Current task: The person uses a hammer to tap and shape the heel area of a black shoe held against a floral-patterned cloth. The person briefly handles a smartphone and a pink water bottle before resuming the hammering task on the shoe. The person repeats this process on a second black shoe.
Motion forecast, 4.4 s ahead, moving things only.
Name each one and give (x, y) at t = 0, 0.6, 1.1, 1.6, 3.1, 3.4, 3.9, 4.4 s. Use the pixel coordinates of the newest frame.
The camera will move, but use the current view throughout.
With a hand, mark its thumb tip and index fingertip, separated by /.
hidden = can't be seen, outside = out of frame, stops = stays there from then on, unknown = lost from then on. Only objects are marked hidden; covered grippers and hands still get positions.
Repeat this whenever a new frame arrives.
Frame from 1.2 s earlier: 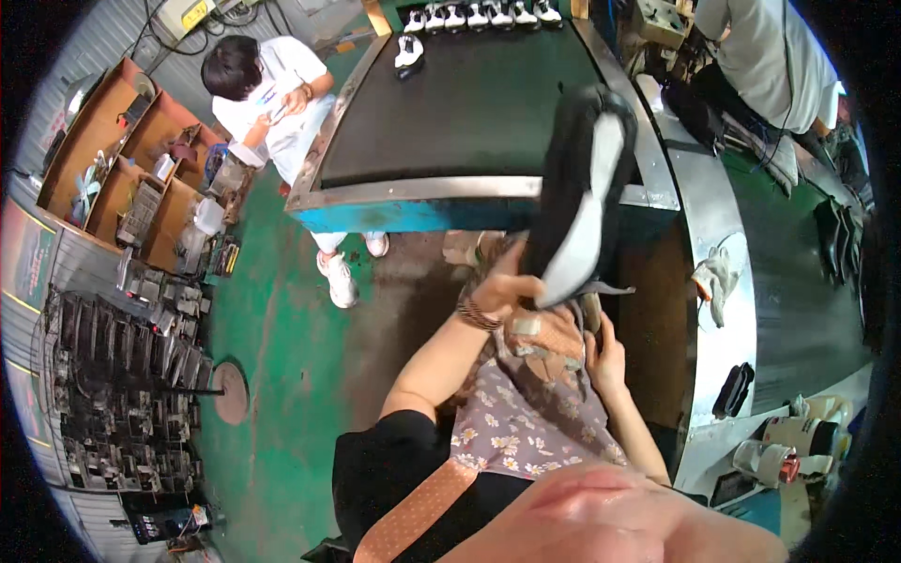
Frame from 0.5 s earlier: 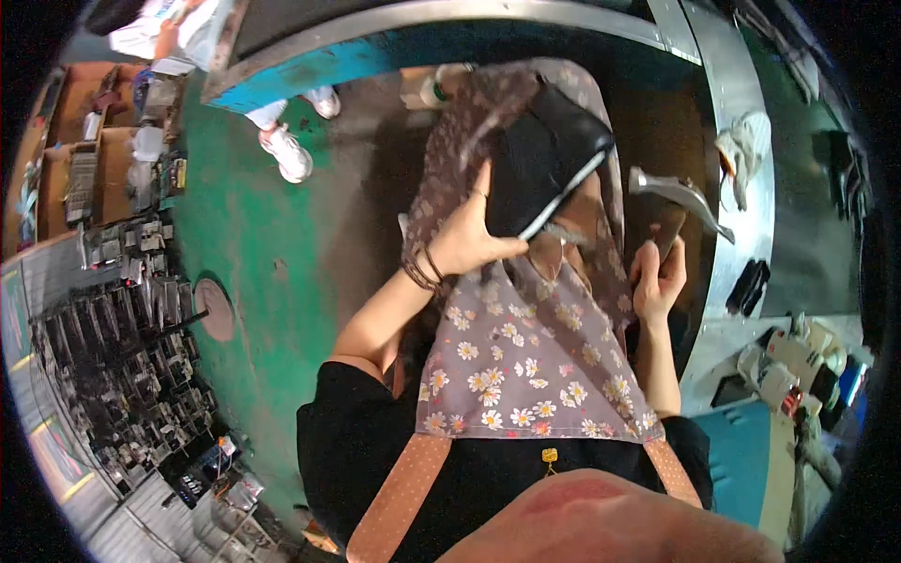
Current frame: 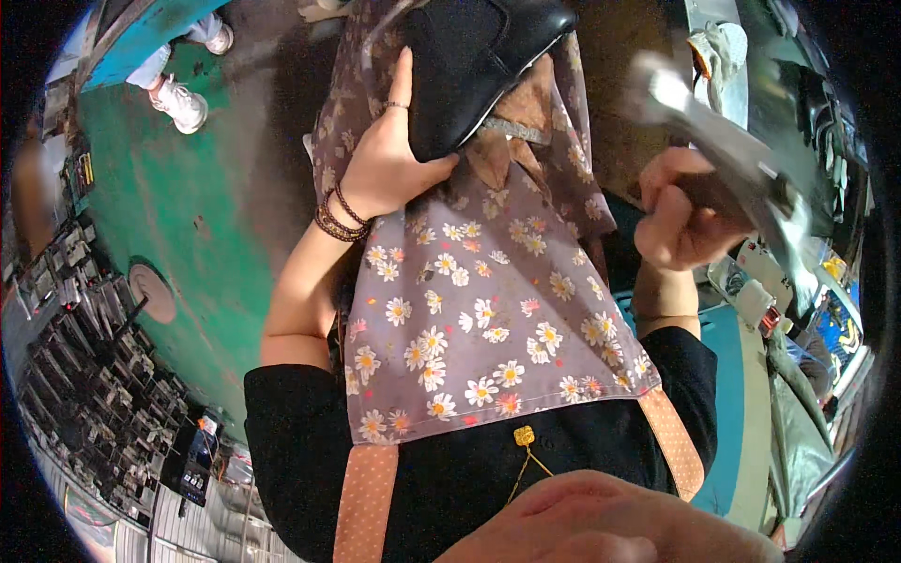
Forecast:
black leather shoe: (476, 63) (476, 66) (475, 66) (470, 67) (536, 66) (530, 68) (554, 66) (560, 48)
metal hammer with wooden handle: (729, 169) (545, 162) (513, 248) (490, 220) (633, 91) (730, 120) (572, 103) (626, 127)
left hand: (450, 157)/(400, 48) (444, 149)/(401, 49) (451, 156)/(402, 51) (449, 167)/(413, 51) (476, 136)/(473, 48) (467, 130)/(465, 55) (472, 134)/(481, 61) (468, 127)/(475, 53)
right hand: (643, 180)/(646, 146) (557, 196)/(523, 144) (542, 228)/(501, 209) (537, 224)/(491, 208) (622, 135)/(636, 110) (669, 147)/(693, 110) (602, 158)/(579, 115) (608, 159)/(590, 109)

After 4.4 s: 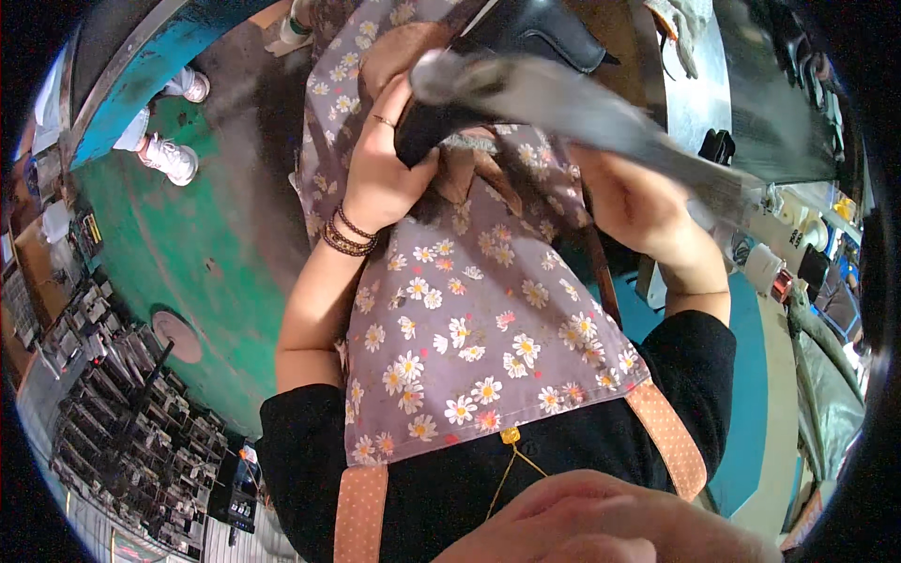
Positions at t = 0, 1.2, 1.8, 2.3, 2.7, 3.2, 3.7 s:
black leather shoe: (504, 49) (483, 79) outside outside hidden hidden hidden
metal hammer with wooden handle: (577, 124) (614, 19) (547, 88) (534, 120) (539, 129) (547, 141) (558, 111)
left hand: (430, 150)/(418, 76) (417, 154)/(415, 71) (215, 17)/outside outside outside unknown
right hand: (568, 160)/(530, 117) (622, 71)/(623, 33) (551, 138)/(563, 98) (531, 164)/(546, 116) (537, 170)/(549, 123) (545, 181)/(557, 132) (543, 166)/(561, 120)

